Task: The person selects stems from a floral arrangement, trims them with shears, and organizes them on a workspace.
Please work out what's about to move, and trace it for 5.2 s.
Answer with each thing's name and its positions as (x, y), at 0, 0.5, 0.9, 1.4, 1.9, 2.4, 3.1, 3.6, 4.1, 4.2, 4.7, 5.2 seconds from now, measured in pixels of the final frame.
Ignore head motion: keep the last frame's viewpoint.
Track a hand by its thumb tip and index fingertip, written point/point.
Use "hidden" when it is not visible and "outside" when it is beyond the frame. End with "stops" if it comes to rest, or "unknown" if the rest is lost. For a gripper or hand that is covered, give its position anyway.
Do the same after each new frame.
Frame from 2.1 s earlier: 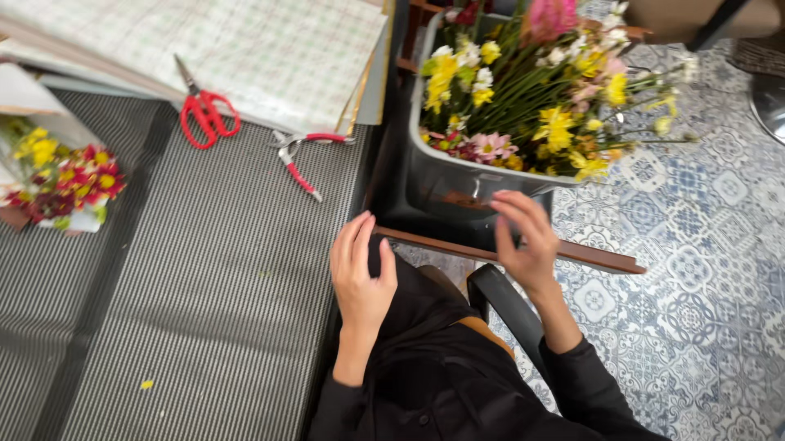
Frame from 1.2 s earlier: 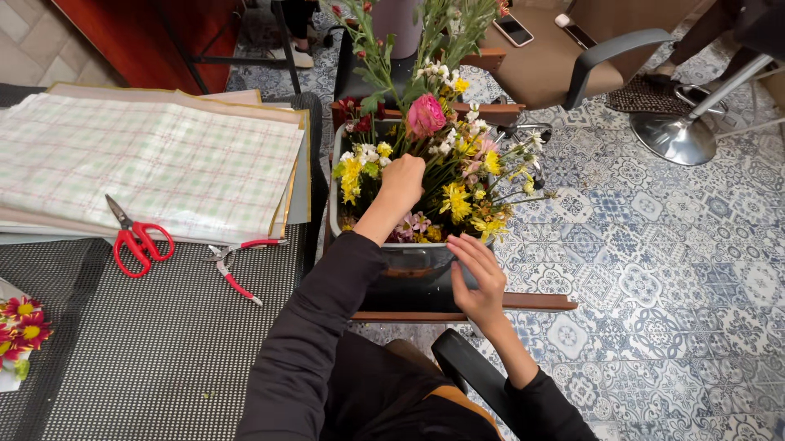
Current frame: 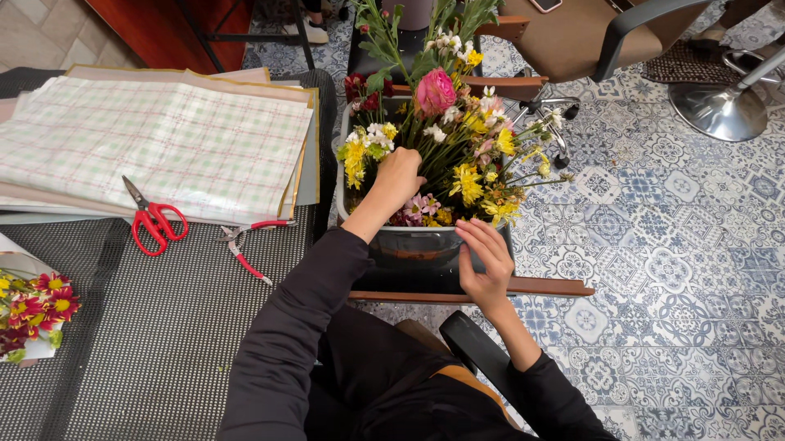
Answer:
red-handled pruning shears: (240, 241) (240, 241) (240, 241) (240, 241) (240, 241) (240, 241) (240, 241) (240, 241) (240, 241) (240, 241) (240, 241) (227, 261)
white flower stem: hidden (418, 154) (408, 136) (405, 153) (396, 154) (414, 160) (269, 268) (265, 285) (179, 415) outside outside outside
left hand: (420, 180)/(410, 180) (418, 167)/(408, 172) (418, 130)/(419, 130) (417, 147)/(410, 159) (417, 148)/(395, 164) (416, 160)/(398, 114) (306, 247)/(314, 237) (297, 264)/(297, 259) (175, 402)/(187, 394) (154, 438)/(170, 429) outside outside
right hand: (462, 240)/(454, 228) (461, 241)/(453, 230) (460, 242)/(453, 229) (429, 203)/(434, 185) (431, 186)/(436, 195) (432, 198)/(429, 195) (430, 235)/(425, 224) (447, 247)/(439, 240) (343, 289)/(332, 280) (313, 294)/(301, 281) (237, 296)/(253, 229) (227, 302)/(236, 254)

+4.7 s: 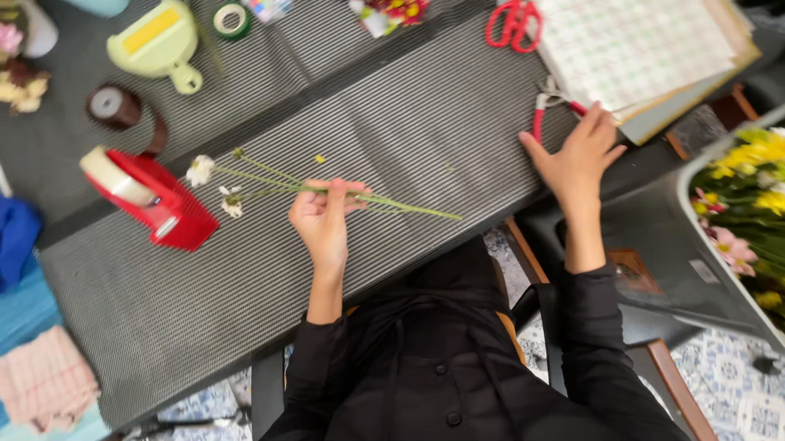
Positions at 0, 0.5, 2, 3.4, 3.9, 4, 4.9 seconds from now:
red-handled pruning shears: (553, 104) (542, 107) (431, 181) (426, 193) (430, 186) (428, 183) (414, 176)
white flower stem: (324, 191) (260, 215) (248, 209) (249, 211) (255, 210) (254, 207) (304, 214)
left hand: (336, 178)/(339, 188) (267, 204)/(281, 204) (240, 205)/(248, 203) (248, 202)/(250, 200) (255, 201)/(258, 199) (254, 202)/(255, 200) (305, 206)/(304, 214)
right hand: (519, 138)/(597, 107) (523, 134)/(561, 110) (434, 217)/(409, 188) (430, 223)/(417, 206) (433, 221)/(426, 206) (426, 220)/(419, 209) (394, 208)/(389, 191)

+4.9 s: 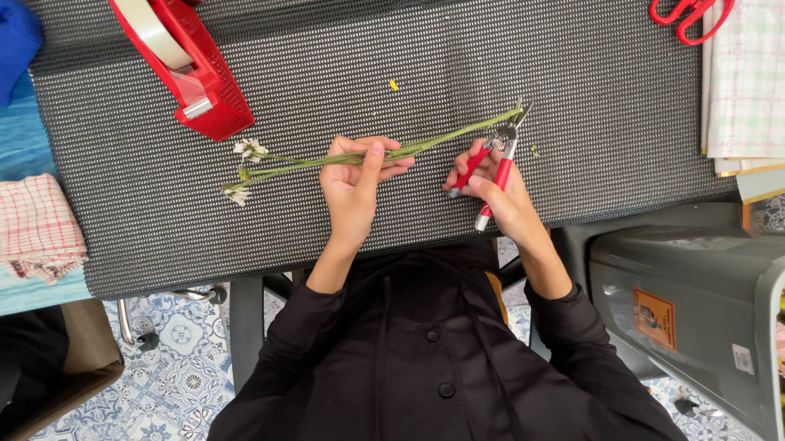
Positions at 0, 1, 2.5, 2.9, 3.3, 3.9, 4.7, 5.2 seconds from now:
red-handled pruning shears: (500, 147) (501, 142) (598, 100) (598, 101) (605, 109) stops
white flower stem: (374, 154) (376, 148) (409, 92) (415, 95) stops
left hand: (376, 144)/(370, 151) (379, 137)/(372, 145) (437, 70)/(402, 66) (446, 70)/(387, 19) (600, 171)/(629, 128) outside outside outside
right hand: (470, 181)/(467, 155) (468, 165)/(470, 156) (575, 123)/(641, 87) (581, 136)/(661, 98) (750, 269)/(776, 264) (773, 426)/outside (767, 427)/outside (766, 425)/outside

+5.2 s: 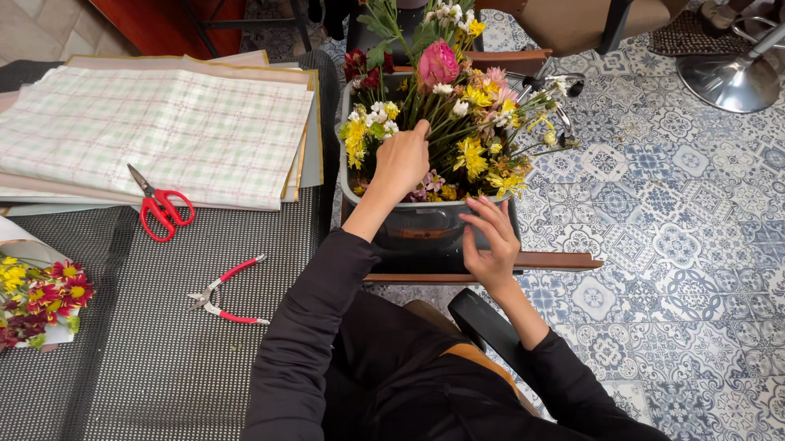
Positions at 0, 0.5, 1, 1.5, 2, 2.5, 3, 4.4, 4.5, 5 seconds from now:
red-handled pruning shears: (218, 298) (218, 298) (218, 298) (218, 298) (218, 298) (218, 298) (218, 298) (238, 436) outside outside
white flower stem: (428, 125) (448, 140) (295, 139) (286, 259) (243, 292) outside outside outside outside outside
left hand: (422, 143)/(424, 136) (449, 147)/(447, 149) (336, 135)/(337, 136) (326, 243)/(326, 236) (267, 280)/(267, 271) outside outside outside outside outside
right hand: (467, 223)/(458, 216) (467, 223)/(458, 217) (470, 224)/(459, 223) (462, 223)/(454, 219) (397, 241)/(394, 227) (261, 294)/(248, 300) (212, 414)/(201, 417) outside outside outside

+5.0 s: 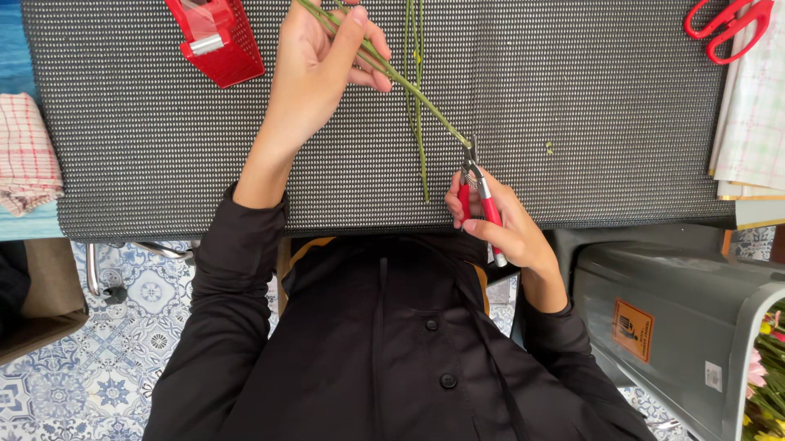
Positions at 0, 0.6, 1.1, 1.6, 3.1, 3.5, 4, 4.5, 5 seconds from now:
red-handled pruning shears: (473, 179) (469, 182) (468, 182) (471, 182) (617, 109) (603, 114) (643, 101) (653, 108) (653, 108)
white flower stem: (358, 44) (357, 41) (357, 39) (365, 37) (399, 49) (410, 48) (434, 50) stops
left hand: (362, 11)/(354, 16) (370, 6)/(385, 49) (365, 7)/(369, 34) (370, 9)/(365, 13) (416, 49)/(396, 46) (426, 50)/(398, 14) (420, 61)/(415, 26) (445, 83)/(433, 56) (575, 245)/(613, 238)
right hand: (462, 222)/(452, 199) (458, 222)/(448, 200) (455, 219)/(447, 198) (460, 213)/(461, 204) (579, 128)/(652, 98) (579, 132)/(640, 105) (619, 131)/(686, 107) (666, 182)/(737, 161) (757, 420)/(783, 429)

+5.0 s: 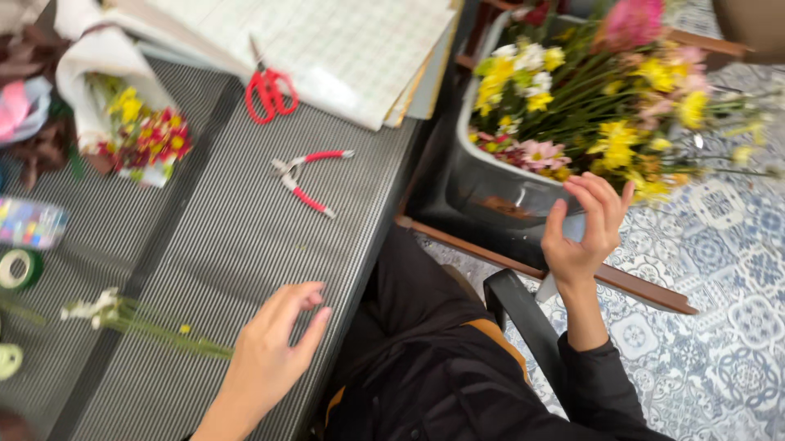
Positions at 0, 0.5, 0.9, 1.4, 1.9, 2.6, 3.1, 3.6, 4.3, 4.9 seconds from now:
wilted pink flower stem: hidden hidden hidden hidden hidden (587, 90) (588, 83) (607, 64) (474, 101) (441, 108)
left hand: (328, 313)/(327, 289) (585, 157)/(599, 141) (582, 160)/(577, 147) (552, 152)/(551, 153) (568, 137)/(579, 111) (579, 110)/(570, 109) (575, 99)/(568, 100) (614, 74)/(619, 63) (507, 112)/(501, 110) (475, 120)/(467, 116)
right hand: (559, 195)/(564, 185) (580, 217)/(587, 198) (586, 215)/(584, 203) (585, 212)/(576, 205) (584, 211)/(573, 209) (584, 212)/(571, 212) (585, 212)/(569, 210) (586, 212)/(569, 210) (583, 212)/(565, 215) (588, 207)/(579, 207)

